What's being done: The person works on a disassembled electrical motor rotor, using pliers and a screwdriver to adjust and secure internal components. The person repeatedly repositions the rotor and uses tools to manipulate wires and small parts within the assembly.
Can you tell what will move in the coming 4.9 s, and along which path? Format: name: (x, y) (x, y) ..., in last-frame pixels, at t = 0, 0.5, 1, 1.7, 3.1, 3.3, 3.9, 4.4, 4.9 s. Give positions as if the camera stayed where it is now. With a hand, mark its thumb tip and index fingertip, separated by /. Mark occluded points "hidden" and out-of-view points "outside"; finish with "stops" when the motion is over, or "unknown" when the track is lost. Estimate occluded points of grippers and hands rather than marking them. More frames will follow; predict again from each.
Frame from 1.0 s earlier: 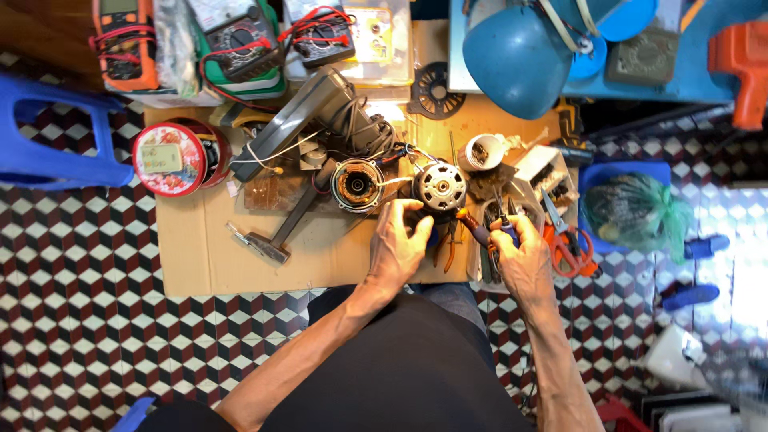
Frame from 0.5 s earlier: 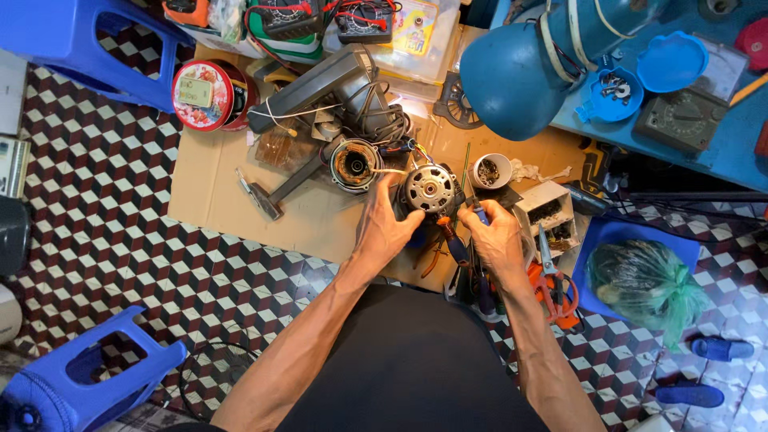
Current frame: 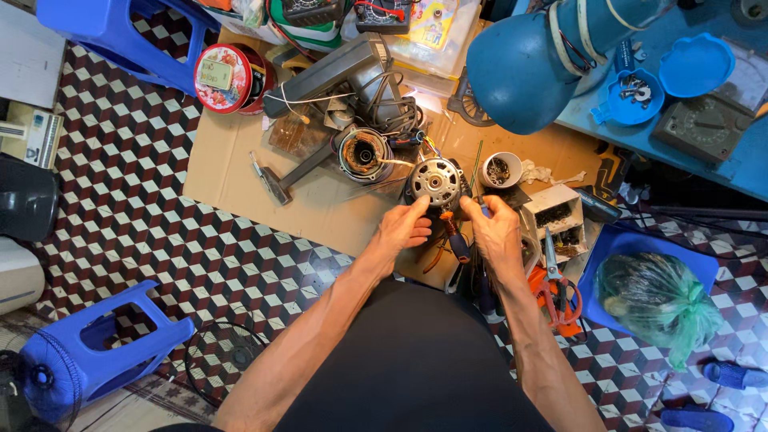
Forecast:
blue-handled screwdriver: (485, 209) (467, 166) (468, 162) (464, 173) (482, 237) (480, 235) (470, 224) (472, 217) (474, 218)
left hand: (422, 200)/(424, 212) (436, 193)/(446, 204) (436, 196)/(441, 211) (420, 216)/(412, 224) (444, 230)/(455, 180) (443, 231)/(453, 180) (439, 229)/(452, 180) (444, 227)/(450, 150) (438, 213)/(442, 232)
right hand: (465, 200)/(469, 210) (448, 159)/(455, 172) (447, 158)/(452, 155) (440, 170)/(453, 162) (460, 228)/(456, 240) (461, 229)/(457, 240) (453, 212)/(456, 235) (452, 208)/(455, 235) (455, 207)/(462, 238)

